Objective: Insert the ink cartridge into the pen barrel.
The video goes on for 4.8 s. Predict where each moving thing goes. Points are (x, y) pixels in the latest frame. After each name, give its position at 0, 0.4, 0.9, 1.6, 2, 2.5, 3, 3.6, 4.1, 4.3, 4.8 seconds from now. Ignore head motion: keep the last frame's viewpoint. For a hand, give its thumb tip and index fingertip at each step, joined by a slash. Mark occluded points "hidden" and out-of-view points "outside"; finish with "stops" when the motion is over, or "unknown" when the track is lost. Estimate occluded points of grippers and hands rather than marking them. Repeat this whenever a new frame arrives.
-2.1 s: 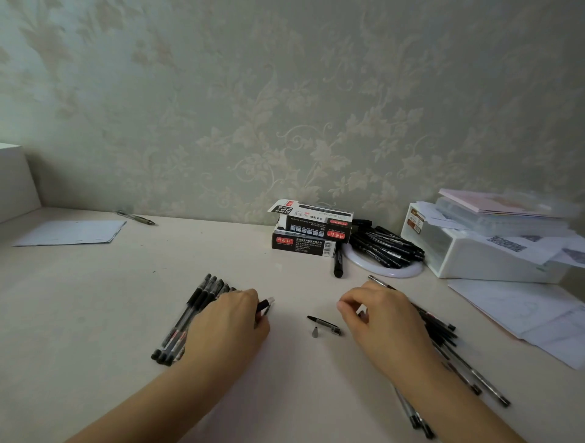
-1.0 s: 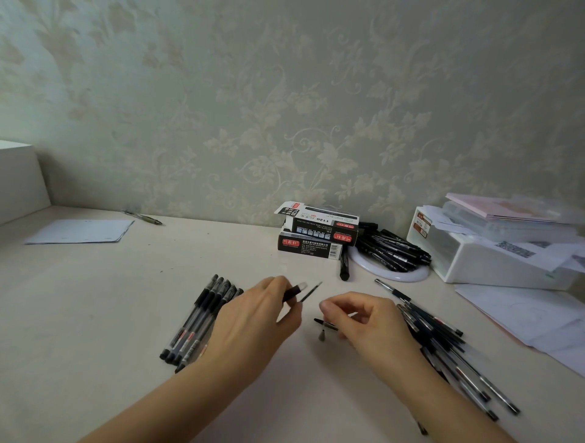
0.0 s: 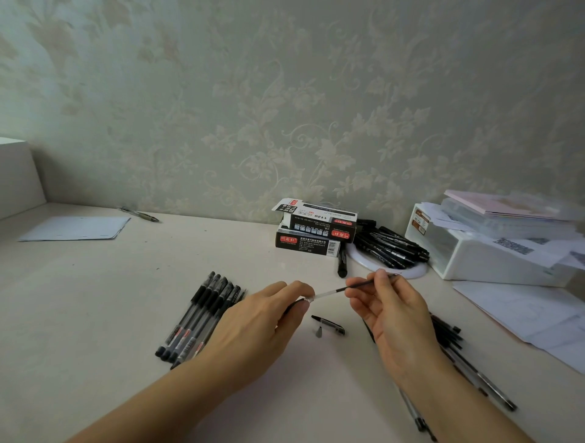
clear pen barrel with black grip: (294, 302) (291, 304) (286, 304) (286, 307) (289, 310) (289, 311) (296, 311) (302, 316) (300, 314) (301, 314) (285, 304)
black ink cartridge: (353, 287) (349, 286) (309, 295) (308, 301) (313, 303) (313, 304) hidden hidden hidden hidden hidden
silver cone pen tip: (319, 332) (319, 332) (319, 332) (322, 312) (323, 300) (322, 301) (315, 308) (318, 313) (318, 313) (317, 314) (305, 299)
pen cap with black clip: (329, 324) (329, 324) (329, 324) (329, 324) (329, 324) (329, 324) (329, 324) hidden hidden hidden (318, 316)
left hand: (306, 303)/(315, 298) (309, 301)/(316, 298) (307, 301)/(311, 296) (304, 304)/(313, 295) (305, 306)/(314, 299) (305, 307)/(316, 300) (306, 311)/(315, 309) (313, 317)/(320, 309) (311, 314)/(316, 309) (311, 315)/(318, 311) (293, 301)/(300, 300)
right hand: (380, 269)/(365, 278) (377, 269)/(363, 277) (311, 316)/(315, 305) (319, 327)/(312, 325) (326, 300)/(326, 299) (326, 302)/(323, 298) (317, 309)/(317, 306) (317, 301)/(322, 327) (319, 299)/(320, 322) (315, 307)/(318, 320) (319, 313)/(310, 299)

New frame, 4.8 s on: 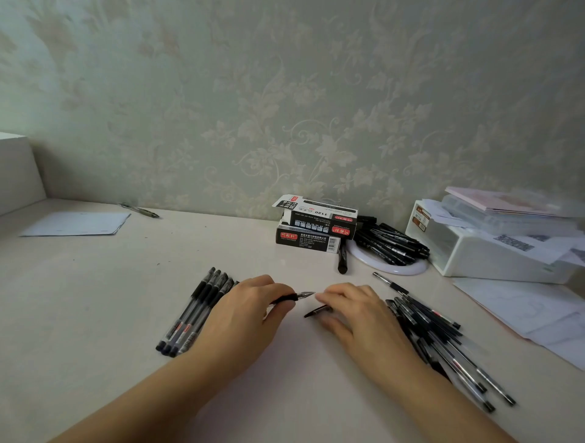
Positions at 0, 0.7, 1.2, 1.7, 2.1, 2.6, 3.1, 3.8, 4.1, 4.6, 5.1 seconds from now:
clear pen barrel with black grip: (285, 299) (291, 310) (292, 307) (292, 304) (201, 266) (198, 282) (178, 306) stops
silver cone pen tip: (305, 294) (311, 308) hidden hidden hidden hidden hidden hidden hidden hidden hidden
pen cap with black clip: (318, 311) (321, 306) (311, 308) (311, 304) (212, 251) (209, 261) (204, 272) stops
clear pen barrel with black grip: hidden hidden hidden hidden hidden (393, 365) (389, 366) (311, 304) (304, 306) (288, 296) (293, 306)
pen cap with black clip: hidden hidden hidden hidden hidden (367, 320) (358, 311) (334, 298) (332, 299) (336, 295) (328, 316)
silver cone pen tip: hidden hidden hidden hidden hidden hidden hidden hidden hidden (303, 290) (311, 303)
left hand: (293, 297)/(300, 296) (301, 315)/(294, 298) (303, 307)/(299, 305) (305, 303)/(300, 302) (201, 258)/(201, 257) (195, 268)/(191, 272) (290, 298)/(293, 293) (315, 304)/(308, 307) (316, 309)/(303, 315) (312, 306)/(286, 299) (298, 300)/(296, 299)
right hand: (319, 308)/(310, 294) (315, 311)/(308, 307) (316, 309)/(308, 305) (316, 306)/(307, 299) (329, 300)/(325, 288) (360, 294)/(369, 301) (352, 311)/(367, 319) (324, 294)/(322, 300) (311, 298)/(311, 305) (325, 296)/(328, 293) (320, 317)/(320, 314)

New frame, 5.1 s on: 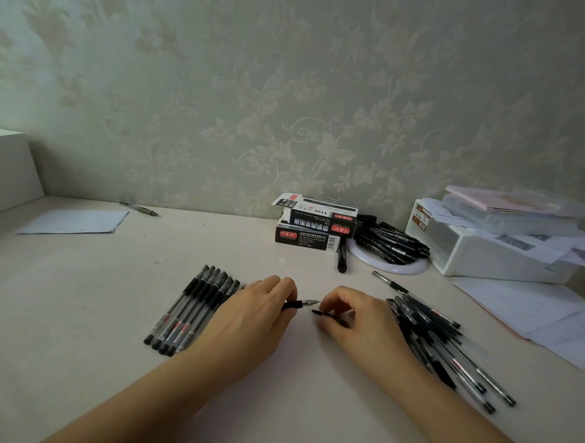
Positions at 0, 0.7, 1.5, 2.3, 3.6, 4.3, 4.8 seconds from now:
clear pen barrel with black grip: (292, 305) (300, 300) (298, 298) (298, 299) (298, 290) (302, 294) (297, 292)
silver cone pen tip: (311, 302) (316, 296) (318, 296) (319, 297) (321, 318) stops
used ink cartridge: hidden hidden hidden hidden (311, 284) (324, 284) (409, 280)
left hand: (297, 300)/(295, 299) (309, 304)/(305, 296) (304, 296)/(304, 298) (304, 298)/(302, 301) (295, 294)/(318, 275) (303, 299)/(323, 278) (296, 294)/(311, 278)
right hand: (319, 316)/(319, 313) (317, 288)/(312, 308) (313, 301)/(310, 291) (314, 301)/(313, 295) (315, 299)/(311, 294) (337, 277)/(323, 279) (395, 272)/(389, 274)

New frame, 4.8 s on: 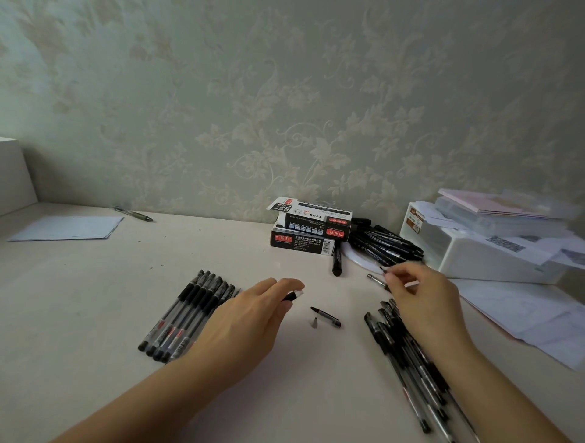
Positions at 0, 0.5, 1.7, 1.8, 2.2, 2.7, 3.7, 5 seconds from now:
clear pen barrel with black grip: (291, 296) (266, 284) (272, 302) (270, 302) (275, 302) (274, 286) (284, 299) (280, 295)
used ink cartridge: (402, 282) (402, 297) hidden hidden hidden hidden hidden hidden
black ink cartridge: hidden hidden hidden hidden hidden (279, 302) (337, 287) (298, 288)
left hand: (291, 298)/(306, 282) (266, 283)/(277, 269) (267, 306)/(261, 303) (281, 300)/(264, 298) (279, 305)/(270, 306) (280, 287)/(266, 292) (286, 298)/(295, 291) (289, 295)/(295, 292)
right hand: (388, 275)/(383, 277) (413, 299)/(405, 304) (279, 322)/(272, 324) (284, 314)/(277, 319) (304, 314)/(295, 312) (294, 308)/(291, 305) (347, 280)/(336, 286) (319, 296)/(319, 293)

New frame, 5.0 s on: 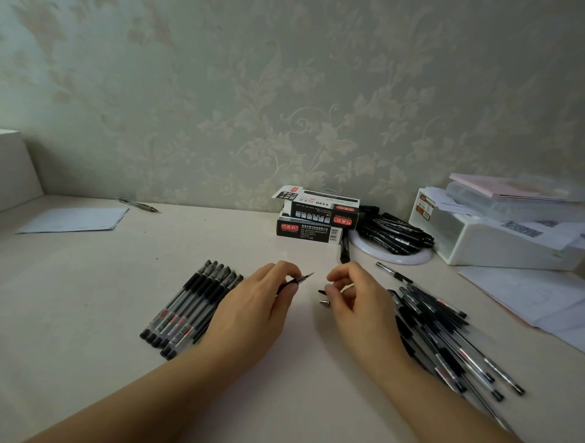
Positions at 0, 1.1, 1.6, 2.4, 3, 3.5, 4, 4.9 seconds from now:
clear pen barrel with black grip: (287, 284) (284, 296) (284, 296) (290, 297) (287, 298) (284, 296) (299, 293) (291, 291)
silver cone pen tip: (324, 302) hidden (318, 288) (307, 294) (299, 295) (301, 291) (307, 292) (306, 289)
black ink cartridge: (306, 276) (303, 291) (303, 291) hidden hidden hidden hidden hidden
left hand: (297, 284)/(303, 280) (291, 292)/(297, 288) (291, 292)/(297, 287) (305, 299)/(304, 297) (300, 297)/(300, 294) (294, 292)/(298, 289) (301, 289)/(310, 286) (298, 294)/(301, 291)
right hand: (327, 285)/(327, 282) (350, 307)/(336, 306) (323, 283)/(323, 281) (306, 285)/(308, 294) (298, 285)/(300, 295) (296, 302)/(294, 286) (308, 277)/(308, 301) (305, 282)/(312, 307)

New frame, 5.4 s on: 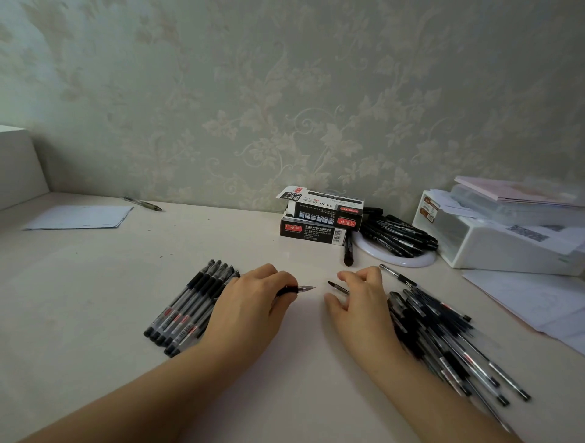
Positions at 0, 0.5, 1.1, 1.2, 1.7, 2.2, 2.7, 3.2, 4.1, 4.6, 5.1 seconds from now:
clear pen barrel with black grip: (287, 290) (288, 293) (293, 294) (294, 295) (290, 294) (293, 294) (296, 292) (262, 269) (235, 272) (199, 305) (199, 305)
pen cap with black clip: (339, 288) (332, 293) (325, 295) (324, 295) (317, 297) (318, 297) (315, 291) (283, 262) (247, 267) (228, 270) (228, 270)
capped black gel pen: hidden hidden hidden hidden hidden hidden hidden hidden hidden (351, 302) (308, 313)
left hand: (296, 287)/(300, 286) (297, 290)/(303, 286) (303, 293)/(309, 290) (304, 295)/(308, 287) (299, 295)/(303, 292) (303, 296)/(306, 291) (306, 291)/(309, 288) (273, 264)/(272, 262) (239, 267)/(234, 257) (320, 313)/(328, 306) (330, 307)/(318, 296)
right hand: (331, 292)/(335, 275) (318, 281)/(321, 295) (304, 297)/(311, 288) (305, 297)/(313, 291) (307, 300)/(293, 287) (311, 301)/(293, 283) (323, 322)/(313, 254) (330, 297)/(324, 254) (331, 288)/(328, 272) (348, 291)/(358, 293) (322, 275)/(316, 275)

